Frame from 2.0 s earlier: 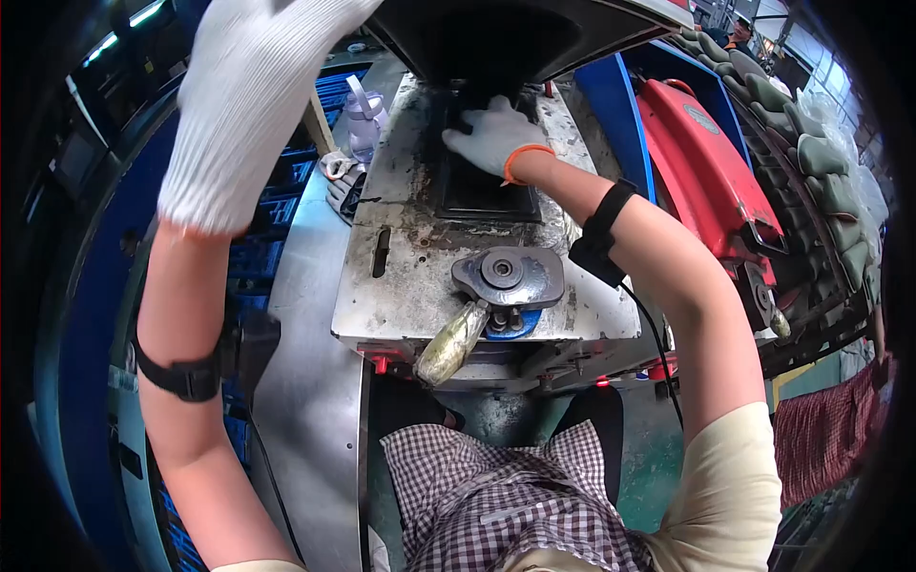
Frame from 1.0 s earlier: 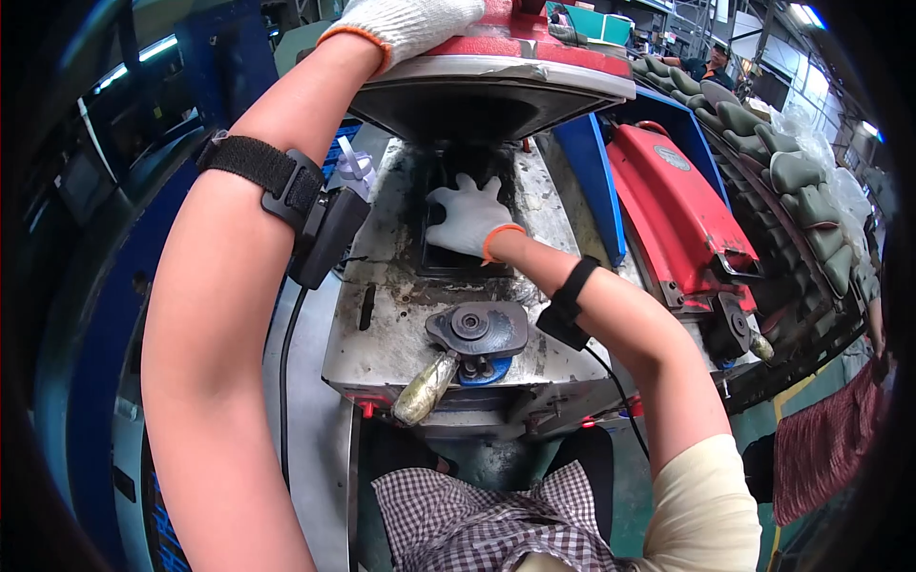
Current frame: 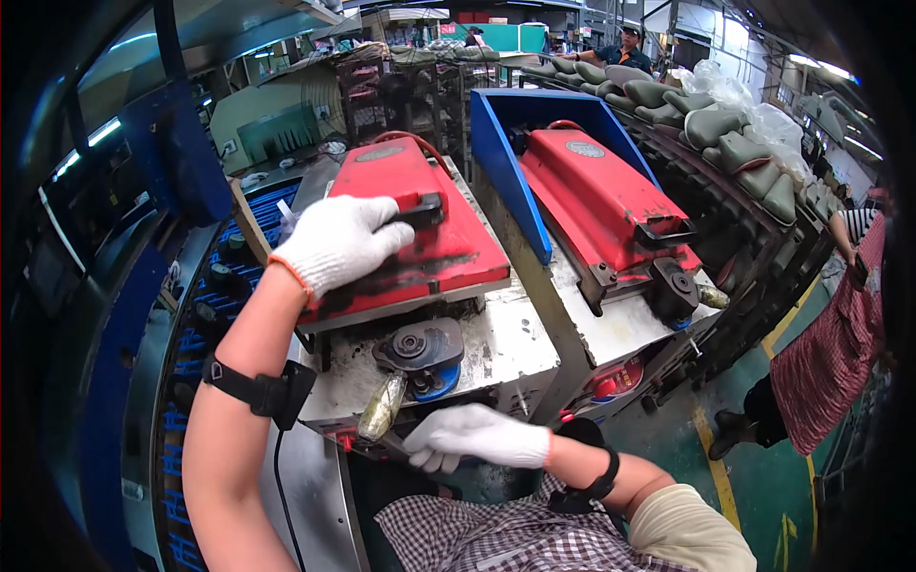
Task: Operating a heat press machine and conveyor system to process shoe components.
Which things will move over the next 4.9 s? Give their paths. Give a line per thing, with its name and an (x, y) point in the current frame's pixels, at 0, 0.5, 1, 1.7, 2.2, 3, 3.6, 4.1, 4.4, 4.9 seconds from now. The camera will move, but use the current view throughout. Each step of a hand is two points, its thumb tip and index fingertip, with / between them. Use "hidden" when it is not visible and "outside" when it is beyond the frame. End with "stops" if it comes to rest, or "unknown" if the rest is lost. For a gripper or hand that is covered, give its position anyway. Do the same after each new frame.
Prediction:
red press lid with black handle: (405, 222) (416, 234) (416, 238) (417, 239) (355, 273) stops
red press lid with black handle: (604, 197) (604, 197) (604, 197) (604, 197) (604, 197) (600, 196) (621, 170) (632, 92) (569, 113) (569, 113)
locking lever with taped handle: (392, 389) (390, 389) (416, 389) (459, 359) stops
locking lever with taped handle: (703, 293) (703, 293) (703, 293) (703, 293) (698, 288) (692, 301) (691, 306) (682, 322) stops
black shoe on a last: hidden hidden hidden hidden hidden hidden hidden (616, 234) (597, 210) (440, 319)
left hand: (403, 232)/(380, 233) (416, 285)/(396, 284) (415, 286)/(397, 281) (414, 283)/(394, 279) (440, 268)/(417, 202) (602, 301)/(608, 271) (631, 231)/(640, 198) (630, 131)/(638, 78) (586, 219)/(559, 135) (473, 379)/(473, 341)
right hand: (431, 441)/(407, 441) (388, 412)/(347, 417) (422, 416)/(389, 427) (587, 360)/(575, 336) (704, 282)/(704, 282) (694, 305)/(700, 298) (679, 314)/(689, 289) (606, 239)/(612, 193) (597, 194)/(605, 190) (557, 325)/(512, 310)

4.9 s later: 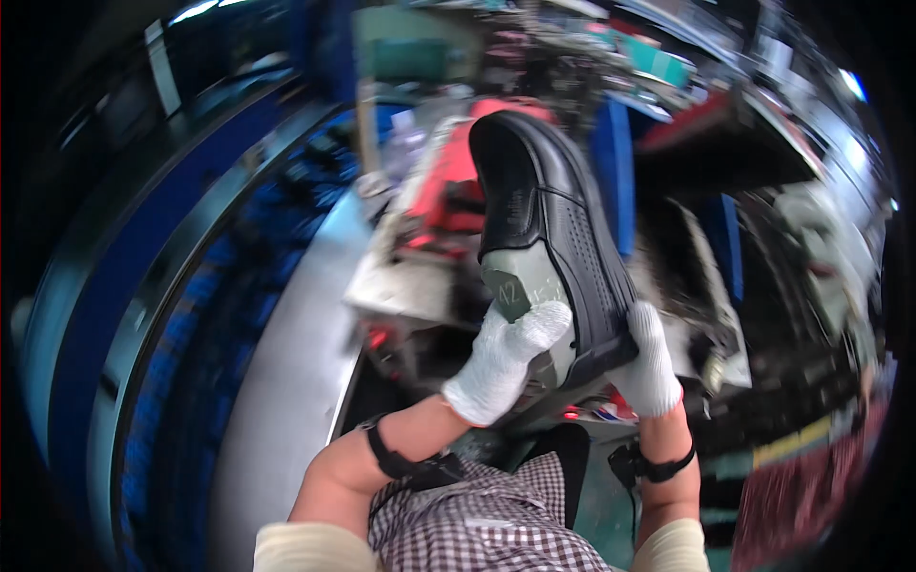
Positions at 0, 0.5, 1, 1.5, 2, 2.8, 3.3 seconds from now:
black shoe on a last: (551, 243) (232, 302) (220, 268) (233, 270) stops
left hand: (549, 310)/(555, 285) (243, 294)/(243, 294) (239, 266)/(212, 280) (287, 356)/(269, 335) (280, 353)/(273, 340) stops
right hand: (627, 305)/(591, 280) (635, 303)/(634, 286) (623, 312)/(622, 294) (598, 303)/(601, 288) (580, 308)/(585, 288) stops

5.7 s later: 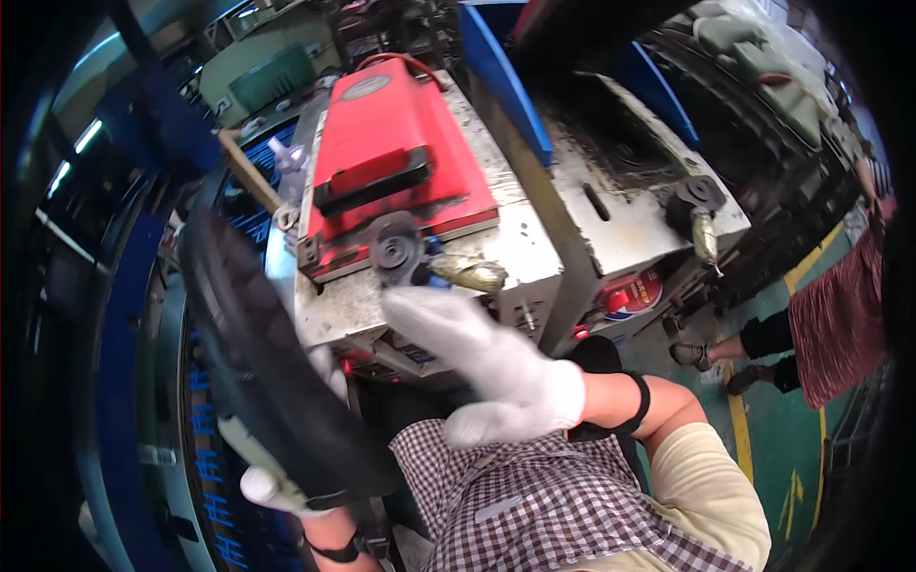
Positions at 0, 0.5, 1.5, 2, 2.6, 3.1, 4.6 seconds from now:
red press lid with black handle: (587, 26) (587, 26) (653, 57) (626, 109) stops
locking lever with taped handle: (703, 229) (703, 229) (714, 207) (712, 227) (729, 209) stops
black shoe on a last: (272, 372) (625, 105) (652, 126) hidden hidden hidden hidden
left hand: (266, 461)/(268, 357) outside (631, 45)/(608, 32) (622, 177)/(610, 125) (602, 180)/(594, 140) (426, 206)/(409, 204) (441, 190)/(419, 198)
right hand: (453, 400)/(414, 310) (629, 89)/(630, 67) (671, 233)/(663, 188) (714, 249)/(711, 235) (657, 208)/(657, 189) (437, 286)/(430, 241) (438, 276)/(432, 226)

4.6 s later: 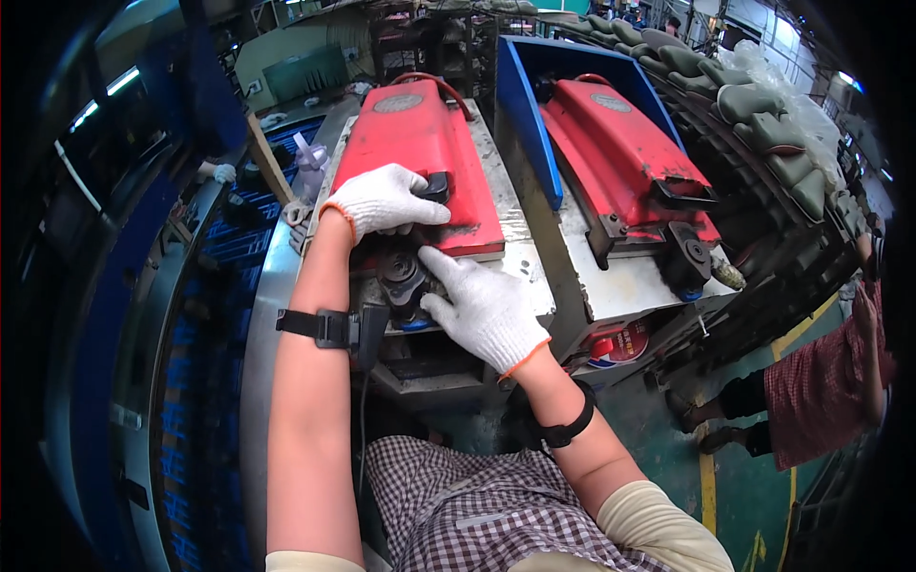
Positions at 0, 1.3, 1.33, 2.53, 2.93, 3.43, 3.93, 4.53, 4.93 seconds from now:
red press lid with black handle: (412, 157) (412, 157) (412, 157) (412, 157) (412, 157) (406, 165) (376, 79) (376, 58) (376, 58)
locking lever with taped handle: (425, 286) (425, 286) (425, 286) (424, 280) (413, 303) (371, 310) (369, 318) stops
black shoe on a last: hidden hidden hidden hidden hidden hidden (381, 188) (411, 177) (290, 245)
left hand: (446, 215)/(423, 219) (456, 208)/(424, 213) (456, 209)/(424, 211) (456, 208)/(423, 197) (452, 211)/(423, 208) (448, 206)/(424, 198) (404, 29)/outside (342, 130)/(318, 79) (255, 245)/(293, 217)
right hand: (430, 298)/(432, 248) (432, 295)/(435, 247) (432, 294)/(435, 246) (430, 291)/(435, 245) (413, 325)/(394, 294) (354, 335)/(365, 281) (457, 227)/(442, 204) (420, 157)/(433, 129) (349, 224)/(340, 187)

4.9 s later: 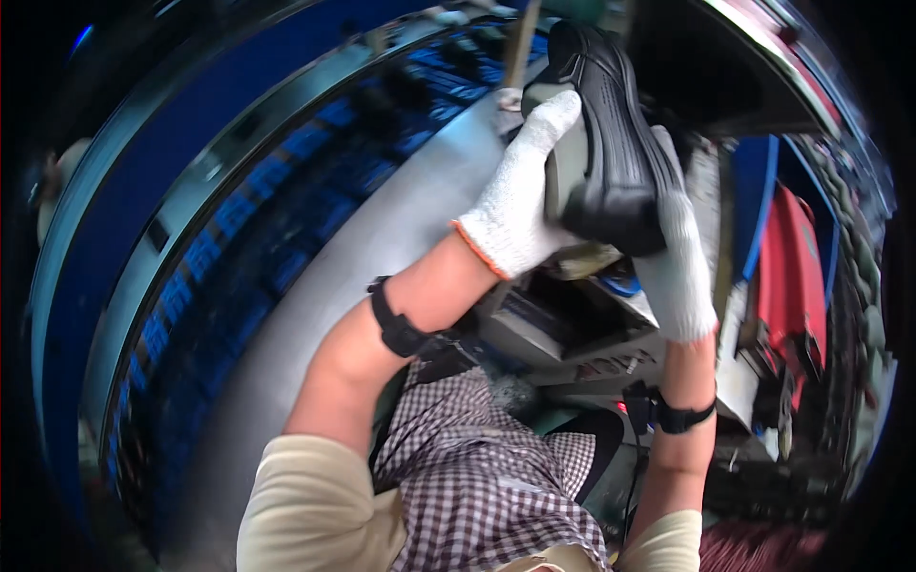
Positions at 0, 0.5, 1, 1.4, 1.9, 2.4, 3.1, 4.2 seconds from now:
black shoe on a last: (601, 143) (322, 175) (313, 148) (318, 159) stops
left hand: (578, 114)/(612, 123) (333, 157)/(335, 163) (329, 164)/(299, 158) (351, 264)/(330, 233) (345, 264)/(326, 239) (326, 258)/(319, 240) (333, 251)/(323, 239) (334, 251)/(328, 239)
right hand: (691, 187)/(657, 136) (691, 307)/(703, 282) (676, 305)/(685, 289) (662, 309)/(668, 289) (638, 324)/(652, 307) (632, 321)/(646, 305) (646, 323)/(654, 307) (653, 319)/(658, 300)

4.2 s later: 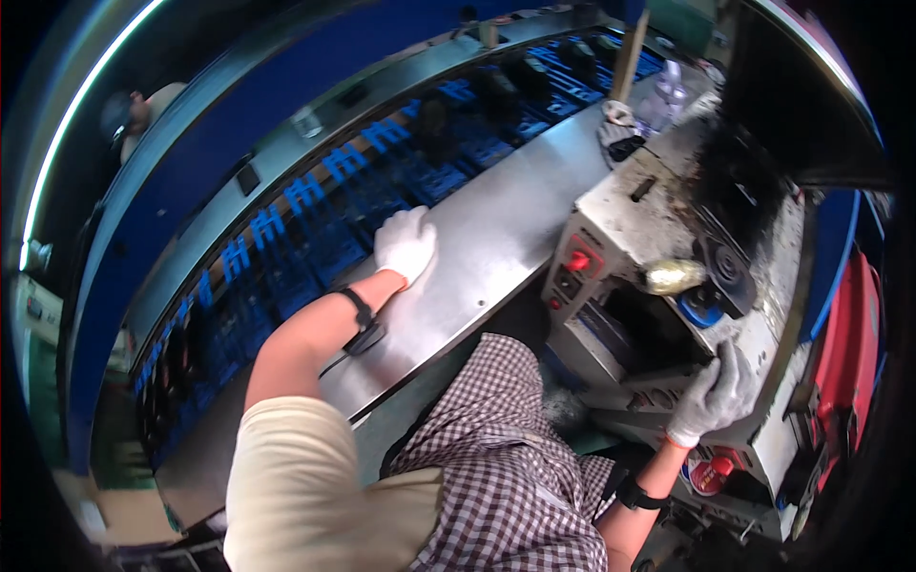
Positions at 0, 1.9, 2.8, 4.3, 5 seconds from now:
red press lid with black handle: (801, 100) (801, 100) (801, 100) (784, 198) (818, 236)
locking lever with taped handle: (687, 273) (687, 273) (687, 273) (675, 278) (727, 313)
black shoe on a last: hidden (270, 238) (754, 188) hidden hidden
left hand: (426, 223)/(421, 211) (271, 230)/(285, 224) (775, 110)/(726, 22) (765, 256)/(748, 234) (814, 258)/(813, 233)
right hand: (720, 358)/(729, 340) (720, 358)/(728, 346) (783, 164)/(777, 151) (672, 284)/(649, 256) (816, 496)/(824, 489)

